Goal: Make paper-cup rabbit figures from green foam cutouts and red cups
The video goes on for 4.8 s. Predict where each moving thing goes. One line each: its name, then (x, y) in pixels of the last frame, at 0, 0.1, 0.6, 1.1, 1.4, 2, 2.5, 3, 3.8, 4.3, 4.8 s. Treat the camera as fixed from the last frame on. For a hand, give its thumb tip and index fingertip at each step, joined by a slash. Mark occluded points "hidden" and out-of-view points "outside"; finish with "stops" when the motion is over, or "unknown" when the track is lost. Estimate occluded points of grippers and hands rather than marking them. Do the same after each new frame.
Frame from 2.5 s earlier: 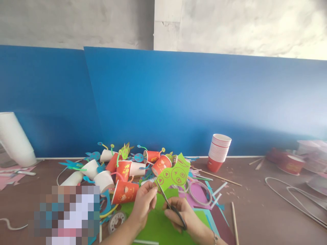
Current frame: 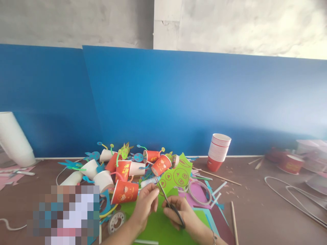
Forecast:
black-handled scissors: (170, 205) (170, 205) (170, 204) (170, 204) (170, 204) (170, 205) (171, 204) (176, 194) (180, 190) (169, 205) (169, 204)
green foam piece with rabbit drawing: (177, 176) (177, 176) (178, 179) (179, 182) (180, 184) (180, 187) (180, 194) (177, 184) (138, 185) (144, 186) hidden
left hand: (160, 188)/(157, 196) (160, 188)/(157, 196) (160, 188)/(156, 197) (160, 189)/(155, 197) (160, 190)/(155, 197) (158, 192)/(156, 197) (158, 189)/(157, 192) (162, 202)/(160, 197) (158, 184)/(153, 205) (161, 188)/(153, 212) unknown
right hand: (160, 210)/(163, 209) (161, 210)/(163, 209) (161, 210)/(163, 210) (163, 212)/(164, 212) (164, 213)/(165, 213) (165, 216)/(167, 214) (165, 209)/(177, 221) (171, 198)/(179, 210) (174, 189)/(171, 188) (161, 207)/(160, 208) (162, 204)/(160, 206)

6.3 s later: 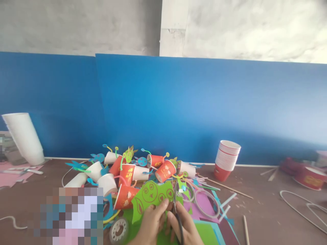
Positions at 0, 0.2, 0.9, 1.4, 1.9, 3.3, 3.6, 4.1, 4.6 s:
green foam piece with rabbit drawing: (151, 195) (151, 194) (150, 193) (150, 193) (149, 191) (148, 186) (148, 186) (149, 185) (151, 184)
left hand: (168, 198)/(165, 219) (169, 198)/(169, 214) (169, 198)/(168, 213) (167, 197)/(168, 211) (168, 196)/(158, 218) (169, 197)/(168, 201) (171, 199)/(169, 199) (170, 200)/(167, 202) (170, 200)/(166, 204)

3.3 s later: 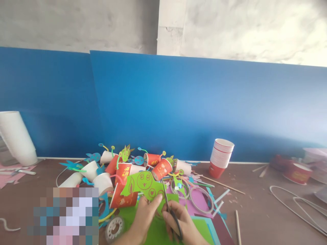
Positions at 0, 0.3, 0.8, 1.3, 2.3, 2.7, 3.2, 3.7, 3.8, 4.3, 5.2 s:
green foam piece with rabbit drawing: (145, 184) (144, 184) (145, 183) (147, 182) (152, 177) (153, 177) (155, 176) (157, 176) (157, 176) (160, 175) (166, 176)
right hand: (160, 210)/(163, 215) (160, 213)/(162, 217) (160, 212)/(164, 217) (161, 211)/(164, 216) (161, 212)/(164, 216) (161, 212)/(166, 217) (161, 215)/(163, 216) (161, 215)/(164, 216) (161, 215)/(165, 217) (163, 214)/(163, 210) (162, 214)/(162, 202)

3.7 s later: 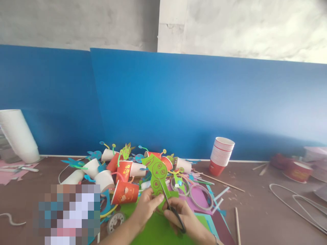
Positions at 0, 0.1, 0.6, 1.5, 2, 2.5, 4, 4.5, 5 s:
green foam piece with rabbit drawing: (157, 174) (158, 174) (161, 173) (166, 174) (168, 174) (170, 176) (174, 188) stops
small round green foam cutout: hidden hidden hidden hidden hidden hidden (155, 185) (159, 190) (161, 193)
left hand: (167, 195)/(164, 197) (167, 195)/(165, 197) (166, 193)/(165, 193) (165, 192)/(165, 194) (165, 194)/(166, 195) (165, 195)/(166, 196) (159, 187)/(154, 194) (162, 188)/(158, 195) (162, 190)/(158, 200)
right hand: (162, 211)/(165, 212) (162, 211)/(165, 213) (163, 210)/(163, 207) (162, 210)/(162, 199) (164, 211)/(162, 200) (165, 214)/(165, 203) (171, 213)/(169, 215) (166, 207)/(167, 204) (159, 210)/(162, 213)

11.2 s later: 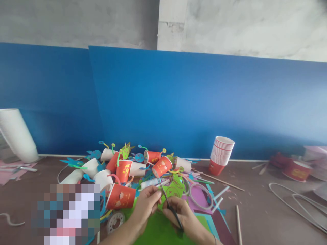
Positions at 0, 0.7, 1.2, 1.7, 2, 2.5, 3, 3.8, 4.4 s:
black-handled scissors: (169, 206) (170, 206) (170, 207) (179, 194) (178, 193) (181, 189) (181, 188) (185, 193) (172, 205)
green foam piece with rabbit drawing: (174, 188) (174, 188) (174, 188) (174, 188) (174, 188) (174, 188) (171, 188) (158, 167) (149, 165)
small round green foam cutout: (159, 189) (159, 189) (159, 189) (159, 190) (154, 223) (151, 224) stops
left hand: (164, 190)/(159, 198) (163, 192)/(159, 198) (163, 192)/(159, 198) (163, 193)/(160, 195) (156, 221)/(160, 213) (154, 212)/(159, 206) (163, 197)/(166, 182) (158, 171)/(154, 189) (153, 168)/(152, 181)
right hand: (160, 209)/(166, 214) (162, 211)/(167, 214) (162, 211)/(168, 216) (180, 202)/(177, 198) (182, 202)/(178, 195) (182, 196)/(178, 187) (182, 197)/(177, 187) (176, 193)/(178, 189) (162, 208)/(166, 209)

